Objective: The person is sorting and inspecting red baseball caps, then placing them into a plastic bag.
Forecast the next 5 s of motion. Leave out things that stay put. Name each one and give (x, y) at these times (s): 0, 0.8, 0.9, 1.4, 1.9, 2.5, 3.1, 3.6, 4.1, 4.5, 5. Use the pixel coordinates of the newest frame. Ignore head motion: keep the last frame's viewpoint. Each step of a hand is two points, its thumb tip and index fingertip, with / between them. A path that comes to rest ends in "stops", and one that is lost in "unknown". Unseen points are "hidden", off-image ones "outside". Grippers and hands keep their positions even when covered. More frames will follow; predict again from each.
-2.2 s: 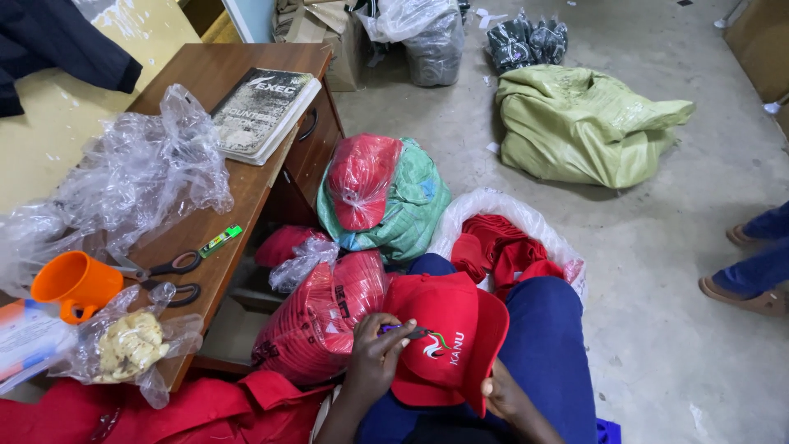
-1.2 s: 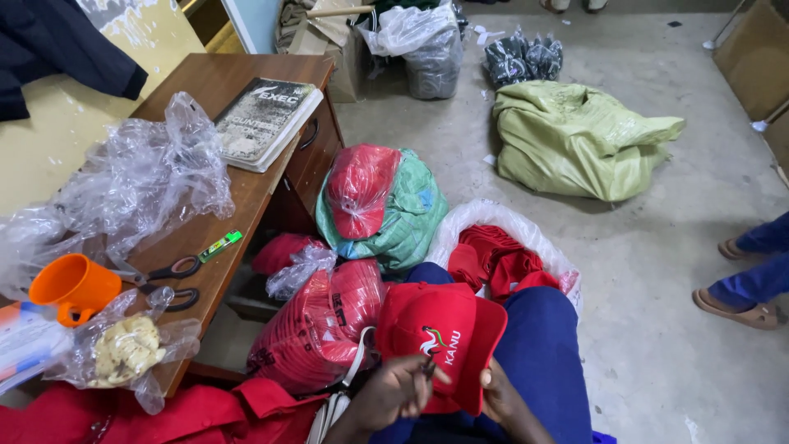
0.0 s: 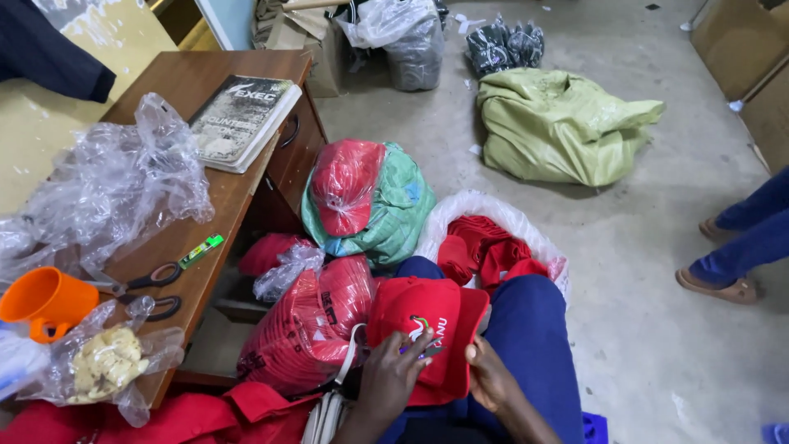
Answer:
red KANU baseball cap: (428, 331) (429, 331) (429, 330) (425, 331) (427, 330) (428, 331) (427, 332) (425, 332) (430, 333) (436, 330) outside
small purple thread snips: (422, 349) (423, 351) (424, 351) (422, 348) (420, 352) (419, 352) (421, 352) (423, 349) (405, 352) (349, 320) (199, 380)
left hand: (426, 361)/(432, 331) (420, 363)/(430, 335) (421, 364)/(432, 337) (419, 359)/(430, 339) (418, 364)/(428, 337) (417, 363)/(427, 337) (418, 365)/(428, 341) (420, 360)/(430, 339) (424, 355)/(426, 323) (363, 324)/(368, 319) (168, 379)/(164, 359)
right hand: (469, 349)/(442, 329) (464, 360)/(444, 331) (462, 360)/(444, 330) (459, 360)/(442, 331) (463, 359)/(443, 332) (463, 357)/(443, 332) (460, 360)/(442, 331) (461, 362)/(441, 332) (471, 363)/(446, 333) (503, 346)/(488, 331) (438, 379)/(439, 370)

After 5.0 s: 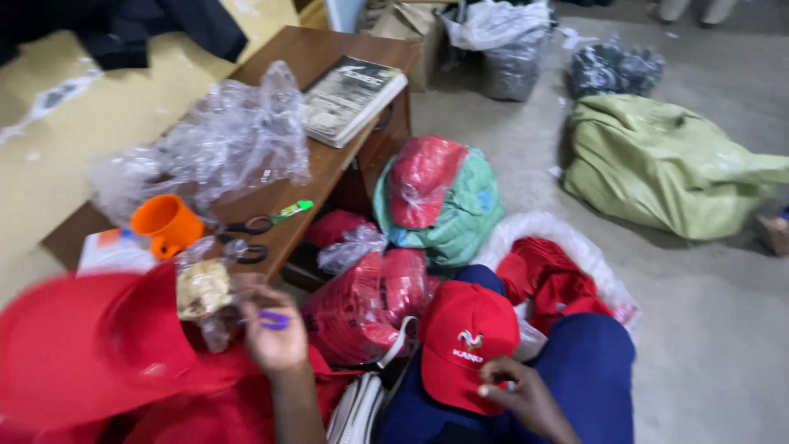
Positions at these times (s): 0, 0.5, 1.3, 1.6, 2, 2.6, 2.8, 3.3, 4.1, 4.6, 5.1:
red KANU baseball cap: (469, 343) (474, 337) (503, 321) (514, 325) (498, 336) (486, 339) stops
small purple thread snips: (271, 319) (437, 310) (425, 299) (445, 326) (444, 328) (471, 348) (470, 349) (471, 350) (470, 349) (473, 350) (480, 353)
left hand: (248, 311)/(248, 292) (447, 305)/(452, 291) (445, 302)/(443, 280) (454, 324)/(454, 312) (459, 339)/(454, 301) (468, 360)/(481, 341) (465, 360)/(480, 340) (464, 360)/(482, 346) (465, 356)/(478, 346) (471, 352)/(482, 348) (473, 355)/(487, 349)
right hand: (484, 391)/(486, 382) (512, 396)/(493, 369) (550, 361)/(541, 334) (555, 381)/(524, 341) (538, 352)/(514, 336) (528, 350)/(500, 339) (526, 351)/(500, 342) (519, 355)/(503, 334) (524, 355)/(500, 342) (525, 354)/(501, 339) (521, 356)/(506, 335)

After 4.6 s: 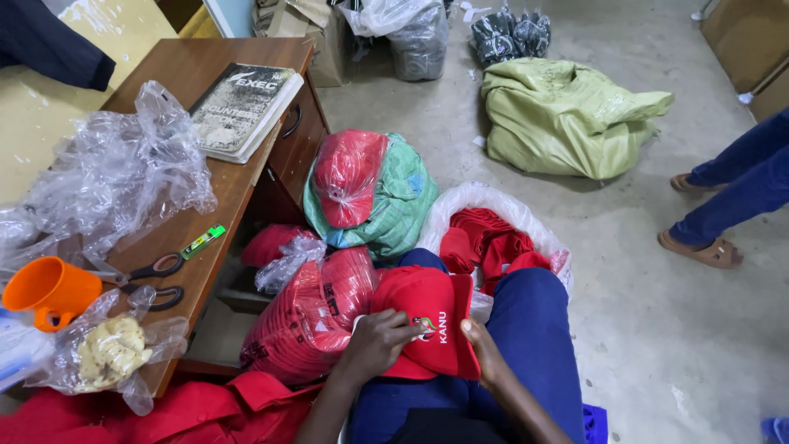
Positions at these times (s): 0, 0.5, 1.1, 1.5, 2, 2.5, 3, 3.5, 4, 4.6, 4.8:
small purple thread snips: (414, 333) (421, 334) (429, 342) (428, 342) (432, 342) (431, 343) stops
left hand: (413, 336)/(423, 329) (416, 338)/(427, 328) (428, 353)/(436, 329) (425, 354)/(435, 333) (428, 352)/(439, 332) (429, 349)/(439, 333) (426, 348)/(434, 328) stops

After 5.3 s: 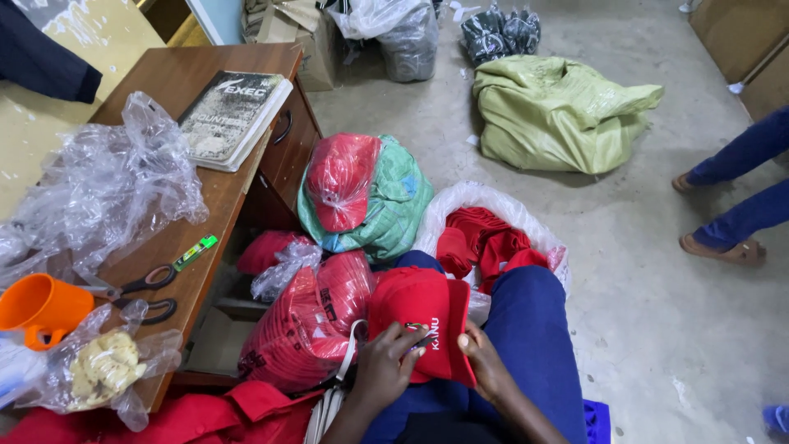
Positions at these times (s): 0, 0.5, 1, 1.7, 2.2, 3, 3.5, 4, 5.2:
small purple thread snips: (418, 344) (423, 339) (416, 332) (405, 338) (397, 343) (396, 337) stops
left hand: (418, 352)/(425, 331) (420, 349)/(427, 327) (417, 345)/(427, 329) (421, 344)/(419, 317) (403, 351)/(407, 330) (398, 347)/(406, 331) stops

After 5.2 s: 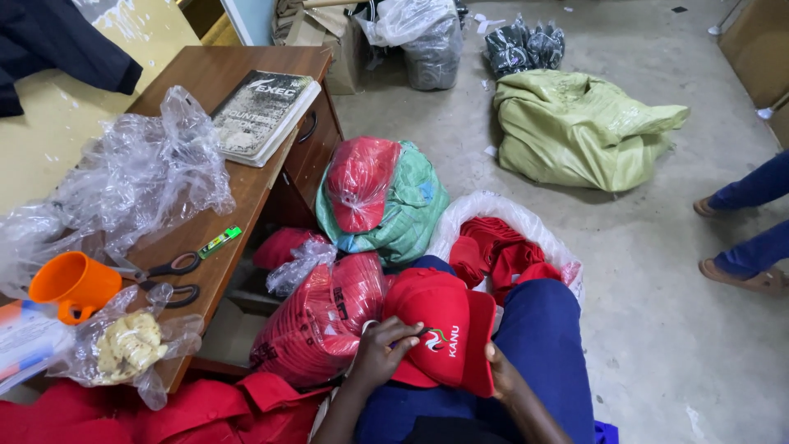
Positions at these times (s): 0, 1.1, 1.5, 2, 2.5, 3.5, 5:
red KANU baseball cap: (443, 328) (366, 300) outside hidden hidden hidden hidden
red KANU baseball cap: hidden (438, 319) (419, 312) (413, 334) (429, 318) (451, 302) (438, 326)
small purple thread snips: (411, 335) (292, 330) (334, 319) (386, 305) (373, 299) (386, 318) (429, 334)
left hand: (416, 342)/(421, 326) (306, 325)/(304, 326) (178, 354)/(167, 324) (389, 299)/(393, 291) (379, 296)/(389, 287) (398, 309)/(406, 299) (427, 341)/(431, 316)
right hand: (488, 348)/(461, 328) (447, 330)/(435, 320) (429, 355)/(428, 337) (455, 366)/(435, 349) (472, 349)/(459, 338) (502, 333)/(477, 322) (464, 359)/(440, 318)

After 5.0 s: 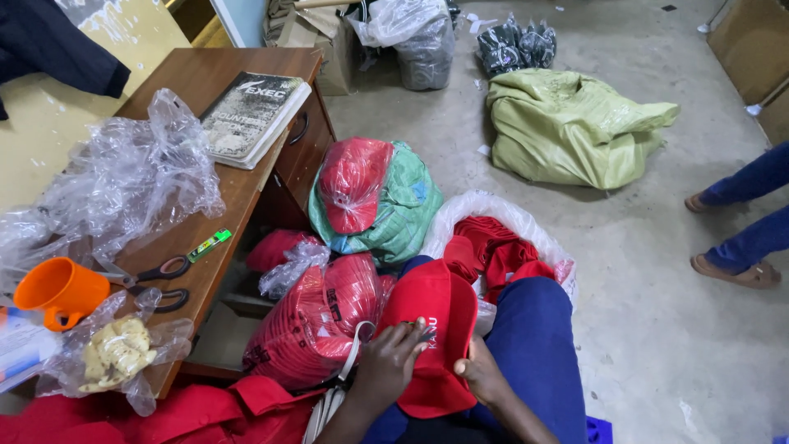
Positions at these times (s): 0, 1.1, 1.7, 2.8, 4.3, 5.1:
small purple thread snips: (422, 339) (419, 339) (418, 345) (421, 348) (430, 355) (434, 353)
left hand: (420, 346)/(424, 321) (420, 347)/(422, 321) (419, 356)/(421, 332) (418, 355)/(425, 336) (429, 362)/(428, 340) (431, 363)/(432, 341)
right hand: (456, 365)/(433, 322) (465, 339)/(436, 324) (461, 341)/(438, 329) (463, 347)/(437, 328) (476, 330)/(447, 319) (475, 331)/(450, 317)

